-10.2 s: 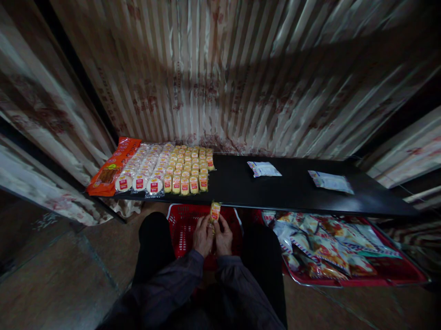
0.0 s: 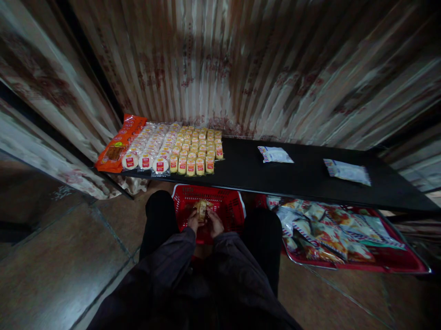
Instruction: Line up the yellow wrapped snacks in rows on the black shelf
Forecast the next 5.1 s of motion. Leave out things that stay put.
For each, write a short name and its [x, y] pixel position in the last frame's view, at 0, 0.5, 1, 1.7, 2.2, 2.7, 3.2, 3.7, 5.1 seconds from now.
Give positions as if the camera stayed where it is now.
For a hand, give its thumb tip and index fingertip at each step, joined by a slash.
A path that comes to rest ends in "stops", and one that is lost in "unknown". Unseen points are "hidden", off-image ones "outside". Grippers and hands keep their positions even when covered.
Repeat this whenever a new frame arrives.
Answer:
yellow wrapped snack: [201, 210] [201, 210] [206, 206] [215, 199] [221, 186] [223, 170] [223, 163] [222, 158] [220, 156]
left hand: [200, 212]/[200, 210] [198, 214]/[199, 211] [203, 215]/[204, 209] [209, 212]/[211, 202] [216, 198]/[217, 189] [219, 183]/[221, 173] [223, 180]/[227, 169] [223, 174]/[226, 163] [222, 172]/[221, 163]

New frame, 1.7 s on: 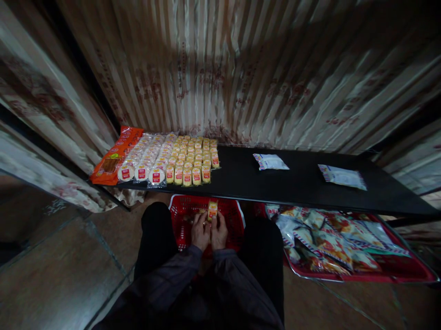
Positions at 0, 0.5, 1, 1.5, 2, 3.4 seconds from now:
yellow wrapped snack: [213, 209] [218, 195] [219, 179] [219, 172] [218, 167] [216, 165]
left hand: [206, 223]/[208, 213] [212, 209]/[214, 199] [215, 193]/[217, 183] [219, 190]/[223, 179] [219, 183]/[221, 172] [218, 181]/[217, 172]
right hand: [214, 217]/[215, 211] [219, 204]/[221, 198] [221, 187]/[223, 180] [221, 178]/[223, 174] [220, 173]/[221, 170] [222, 158]/[220, 157]

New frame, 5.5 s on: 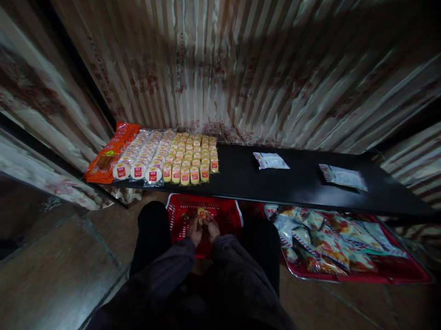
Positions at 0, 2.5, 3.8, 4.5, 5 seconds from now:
yellow wrapped snack: [202, 215] [196, 220] [203, 219] [212, 211] [220, 195]
left hand: [198, 227]/[202, 213] [194, 223]/[199, 226] [199, 233]/[201, 217] [205, 226]/[208, 215] [213, 212]/[216, 199]

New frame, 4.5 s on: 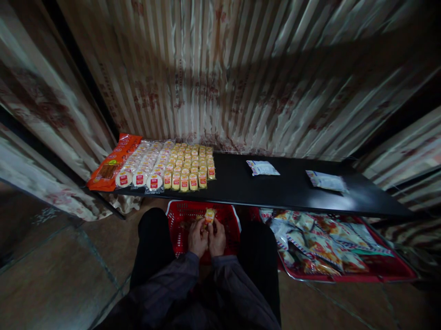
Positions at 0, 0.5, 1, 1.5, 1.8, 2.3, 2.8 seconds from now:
yellow wrapped snack: [210, 216] [217, 200] [216, 182] [215, 177] [213, 176] stops
left hand: [204, 231]/[206, 220] [211, 217]/[213, 204] [213, 196]/[215, 188] [213, 197]/[215, 186] [212, 196]/[214, 184] [212, 192]/[214, 181] [214, 191]/[215, 179]
right hand: [210, 223]/[211, 219] [218, 208]/[220, 202] [218, 188]/[219, 183] [217, 182]/[219, 177] [216, 180]/[216, 175] [220, 173]/[218, 171] [214, 167]/[213, 165]

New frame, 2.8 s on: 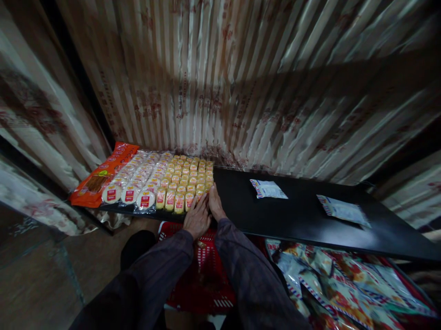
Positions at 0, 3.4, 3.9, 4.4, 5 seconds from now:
yellow wrapped snack: hidden hidden hidden [205, 256] [193, 260]
left hand: [212, 216]/[213, 200] [199, 267]/[202, 262] unknown

